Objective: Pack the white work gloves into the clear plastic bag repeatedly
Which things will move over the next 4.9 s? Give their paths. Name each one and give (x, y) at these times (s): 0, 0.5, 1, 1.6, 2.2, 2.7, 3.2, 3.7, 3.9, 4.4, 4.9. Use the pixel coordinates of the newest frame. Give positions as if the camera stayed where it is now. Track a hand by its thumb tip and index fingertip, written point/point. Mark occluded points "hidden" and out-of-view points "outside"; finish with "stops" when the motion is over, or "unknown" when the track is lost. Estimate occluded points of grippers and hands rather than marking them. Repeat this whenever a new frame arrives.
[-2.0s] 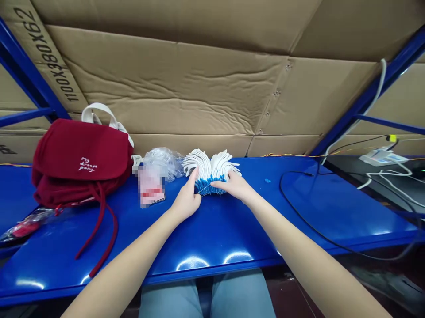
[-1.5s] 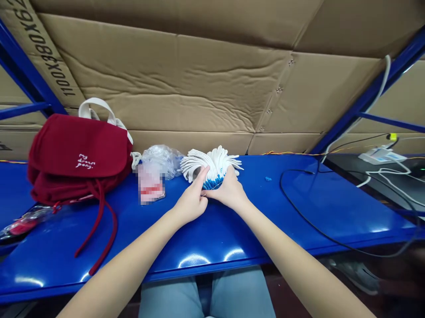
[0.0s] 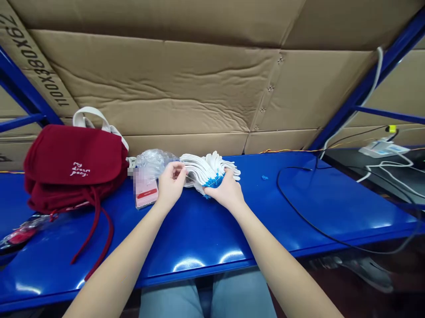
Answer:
bundle of white work gloves with blue cuffs: (210, 172) (205, 175) (208, 173) (206, 170) (206, 172) (201, 171) stops
left hand: (186, 170)/(185, 169) (217, 159)/(216, 163) (195, 195)/(191, 196) (187, 175)/(185, 162) (194, 175)/(192, 175) (199, 187)/(185, 164) (197, 182)/(185, 166) (198, 185)/(186, 167) (199, 186)/(186, 167) (199, 190)/(185, 163) (194, 182)/(184, 163)
right hand: (204, 188)/(223, 169) (202, 197)/(214, 178) (204, 191)/(219, 174) (203, 194)/(217, 174) (197, 196)/(214, 175) (208, 191)/(200, 180) (205, 182)/(204, 181) (204, 182)/(199, 166) (204, 182)/(199, 167) (205, 187)/(204, 188) (204, 186)/(204, 188)

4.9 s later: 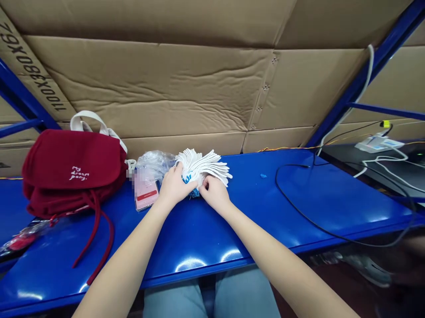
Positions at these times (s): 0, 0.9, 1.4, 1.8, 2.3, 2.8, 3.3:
bundle of white work gloves with blue cuffs: (200, 170) (202, 171) (201, 173) (203, 174) (202, 174) (208, 187) (208, 180)
left hand: (193, 182)/(183, 164) (198, 186)/(187, 168) (201, 190)/(191, 170) (197, 185)/(188, 178) (202, 197)/(188, 170) (193, 204)/(200, 173) (206, 201)/(195, 170)
right hand: (203, 187)/(203, 188) (210, 178)/(209, 177) (212, 175)/(211, 177) (213, 180)/(213, 183) (208, 193)/(196, 176) (209, 202)/(198, 178) (215, 186)/(202, 167)

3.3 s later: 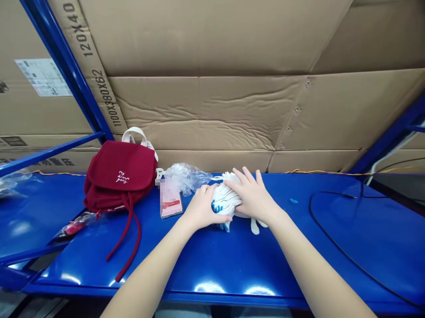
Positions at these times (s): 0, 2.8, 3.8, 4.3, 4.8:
bundle of white work gloves with blue cuffs: (231, 199) (245, 216) (246, 215) (259, 214) (240, 216)
clear plastic bag: (185, 177) (205, 178) (209, 181) (210, 181) (209, 175)
left hand: (228, 221)/(218, 186) (195, 156)/(195, 164) (213, 212)/(209, 202) (213, 187)/(212, 191) (219, 191)/(218, 192)
right hand: (239, 206)/(226, 185) (235, 216)/(233, 185) (237, 218)/(237, 181) (256, 214)/(245, 188) (237, 213)/(224, 197)

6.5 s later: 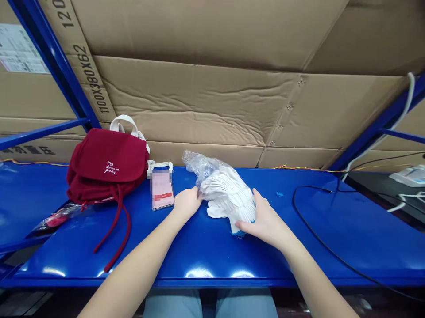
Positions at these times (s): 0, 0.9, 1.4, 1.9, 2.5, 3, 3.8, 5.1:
bundle of white work gloves with blue cuffs: (229, 198) (221, 182) (219, 180) (222, 182) (222, 183) (218, 187) (232, 177) (218, 180)
clear plastic bag: (207, 170) (212, 176) (217, 183) (222, 186) (222, 185) (218, 189) (232, 185) (220, 189)
left hand: (203, 193)/(198, 196) (217, 214)/(213, 218) (228, 221)/(213, 212) (225, 205)/(213, 199) (219, 204)/(210, 206) (229, 234)/(228, 236) (229, 212)/(232, 218) (218, 202)/(203, 203)
right hand: (238, 222)/(249, 191) (231, 192)/(247, 177) (222, 199)/(240, 179) (250, 193)/(255, 203) (221, 225)/(229, 227) (221, 208)/(239, 180) (242, 187)/(242, 184) (229, 202)/(248, 183)

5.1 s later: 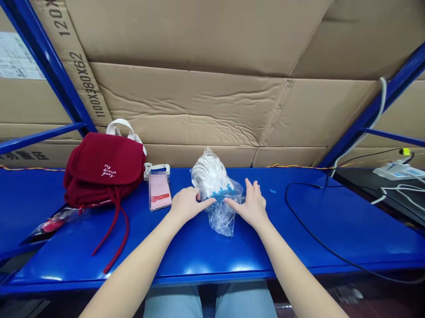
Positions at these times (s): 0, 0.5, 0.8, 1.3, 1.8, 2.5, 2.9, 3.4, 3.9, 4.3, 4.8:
clear plastic bag: (215, 188) (213, 188) (213, 186) (212, 180) (211, 174) (216, 175) (214, 173) (213, 176) (210, 175) (213, 177) (211, 180)
left hand: (213, 200)/(199, 202) (222, 204)/(226, 215) (225, 211)/(227, 205) (223, 206)/(228, 201) (205, 178)/(218, 187) (211, 174)/(213, 183) (209, 175)/(213, 179) (204, 178)/(207, 175) (200, 184)/(198, 177) (211, 164)/(210, 155) (208, 166)/(211, 162)
right hand: (224, 200)/(242, 182) (235, 216)/(230, 208) (228, 234)/(227, 214) (213, 197)/(214, 205) (227, 189)/(223, 188) (220, 200)/(213, 198) (213, 220)/(210, 204) (226, 178)/(224, 176) (220, 185)/(224, 177) (214, 166)/(211, 158) (212, 169)/(208, 163)

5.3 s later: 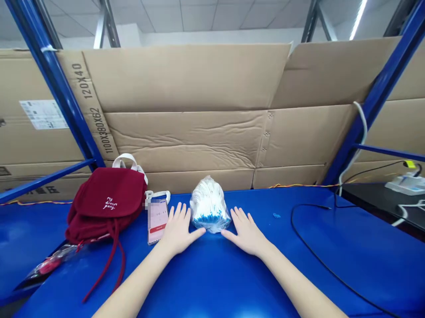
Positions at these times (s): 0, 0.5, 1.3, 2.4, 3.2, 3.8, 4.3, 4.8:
left hand: (204, 225)/(193, 205) (210, 241)/(195, 211) (209, 239)/(195, 212) unknown
right hand: (220, 226)/(227, 206) (217, 240)/(229, 213) unknown

